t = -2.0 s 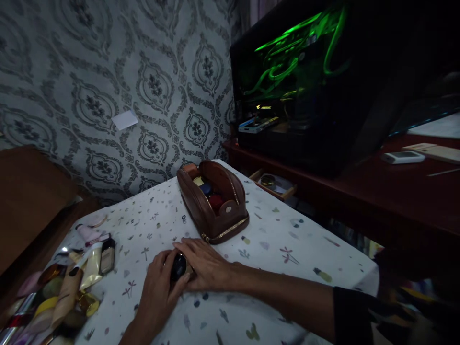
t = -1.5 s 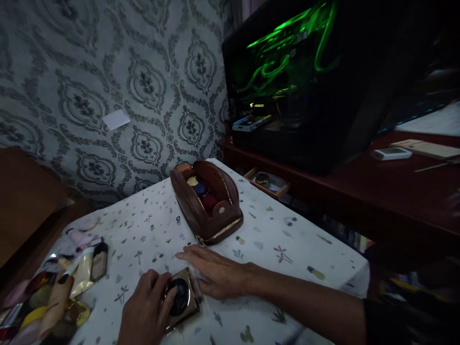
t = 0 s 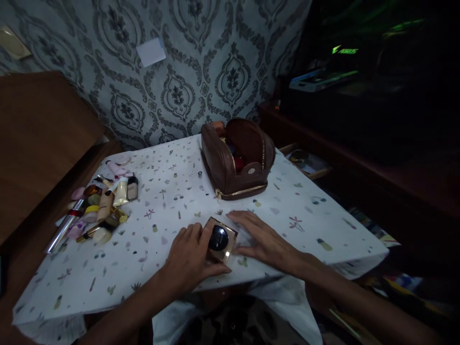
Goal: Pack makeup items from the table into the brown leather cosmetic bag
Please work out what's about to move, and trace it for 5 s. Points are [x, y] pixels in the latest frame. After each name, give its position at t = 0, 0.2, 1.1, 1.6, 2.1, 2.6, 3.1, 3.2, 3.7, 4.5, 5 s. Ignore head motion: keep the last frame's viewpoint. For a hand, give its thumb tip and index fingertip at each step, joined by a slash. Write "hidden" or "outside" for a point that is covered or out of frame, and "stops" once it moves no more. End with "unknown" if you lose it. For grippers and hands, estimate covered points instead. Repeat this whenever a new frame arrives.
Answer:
square gold compact with black round center: [219, 239] [220, 240] [230, 246] [230, 246] [232, 241] [240, 227] [255, 161] [253, 152] [245, 135] [234, 129] [231, 128]
left hand: [231, 269]/[214, 221] [219, 263]/[213, 217] [235, 159]/[236, 150] [228, 154]/[230, 156] [232, 222]/[230, 184] [238, 254]/[241, 205] [262, 182]/[256, 138] [261, 171]/[254, 130] [236, 155]/[231, 144] [225, 153]/[220, 160] [225, 152]/[220, 160]
right hand: [233, 251]/[225, 216] [238, 255]/[226, 221] [249, 271]/[223, 233] [244, 271]/[224, 232] [246, 264]/[226, 226] [255, 251]/[242, 201] [263, 152]/[259, 138] [260, 143]/[257, 131] [252, 129]/[257, 113] [241, 137]/[237, 127] [229, 136]/[233, 129]

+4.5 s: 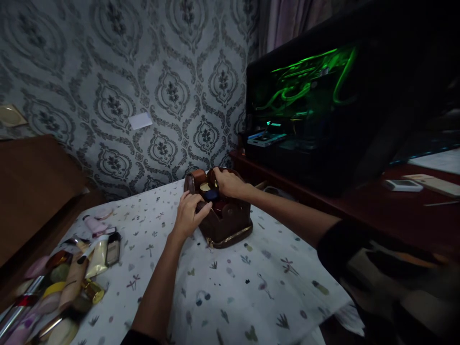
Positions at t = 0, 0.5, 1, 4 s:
left hand: [209, 202]/[205, 209] [209, 202]/[206, 208] [210, 202]/[206, 208] [211, 186]/[211, 184]
right hand: [220, 185]/[216, 177] [210, 184]/[213, 177] [209, 186]/[212, 181] [218, 206]/[222, 202]

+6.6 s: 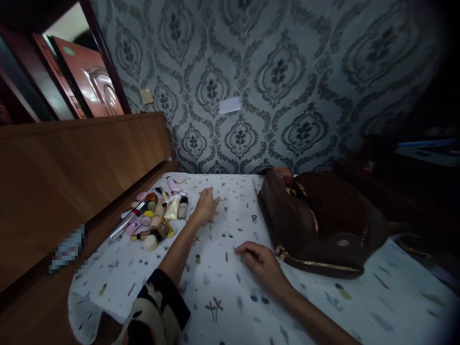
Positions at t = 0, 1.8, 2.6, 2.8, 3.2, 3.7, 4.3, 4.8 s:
round pink compact: [179, 178] [191, 180] [210, 178] [214, 185] [208, 189] [209, 190] [214, 201] [221, 214]
left hand: [218, 197]/[220, 191] [193, 181]/[191, 176] [217, 178]/[215, 176] [221, 184]/[220, 180] [216, 182]/[211, 179] [218, 186]/[215, 184] unknown
right hand: [244, 252]/[236, 255] [245, 255]/[235, 255] [245, 259]/[233, 257] [245, 260]/[232, 257] [243, 258]/[233, 257] [245, 256]/[234, 256] [244, 255]/[233, 256] [246, 249]/[236, 239]

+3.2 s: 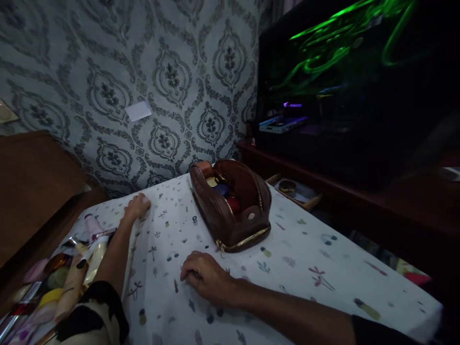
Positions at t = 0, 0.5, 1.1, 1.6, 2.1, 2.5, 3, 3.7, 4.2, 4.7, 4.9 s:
round pink compact: [144, 209] [144, 211] [149, 223] [156, 238] [172, 267] [178, 280] [180, 279] [193, 276] [195, 250] [217, 228] [231, 208]
right hand: [190, 275]/[179, 283] [190, 274]/[179, 282] [189, 273]/[179, 282] [190, 264]/[178, 259] [191, 262]/[180, 244] [191, 256]/[183, 247] [178, 304]/[170, 265] [187, 252]/[183, 260] [189, 258]/[194, 244] [212, 232]/[209, 214] [229, 209]/[229, 193]

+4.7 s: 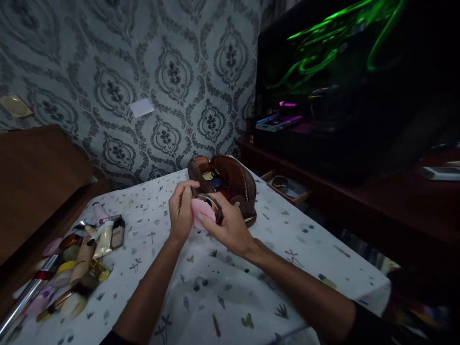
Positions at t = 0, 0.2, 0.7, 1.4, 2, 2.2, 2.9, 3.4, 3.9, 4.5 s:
round pink compact: [205, 211] [216, 196] [232, 174] [225, 171] [227, 179] [228, 179] stops
left hand: [188, 185]/[198, 187] [190, 181]/[204, 176] [228, 210]/[229, 201] [224, 213]/[240, 208] stops
right hand: [200, 214]/[199, 201] [214, 195]/[217, 183] [232, 175]/[235, 171] [226, 171]/[228, 160] [223, 174]/[223, 172] [225, 174]/[225, 173] [229, 180]/[228, 175] [229, 183]/[227, 175] [229, 180]/[228, 178] [229, 178]/[228, 178]

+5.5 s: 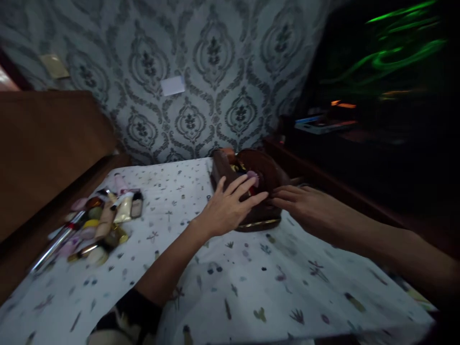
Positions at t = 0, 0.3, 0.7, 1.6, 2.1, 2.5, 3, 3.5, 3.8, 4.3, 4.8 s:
foundation bottle with black cap: [137, 205] [137, 205] [137, 205] [138, 204] [141, 204] [143, 204] [149, 204] [152, 204] [156, 204] [166, 203] [167, 205]
left hand: [247, 206]/[264, 194] [222, 214]/[237, 196] [158, 204]/[146, 191] [150, 207]/[141, 202] [152, 206]/[146, 202] [151, 207]/[145, 202] [154, 209]/[150, 201] [157, 206]/[147, 200] [157, 210]/[152, 200] [165, 211]/[165, 201] [173, 211]/[169, 198]

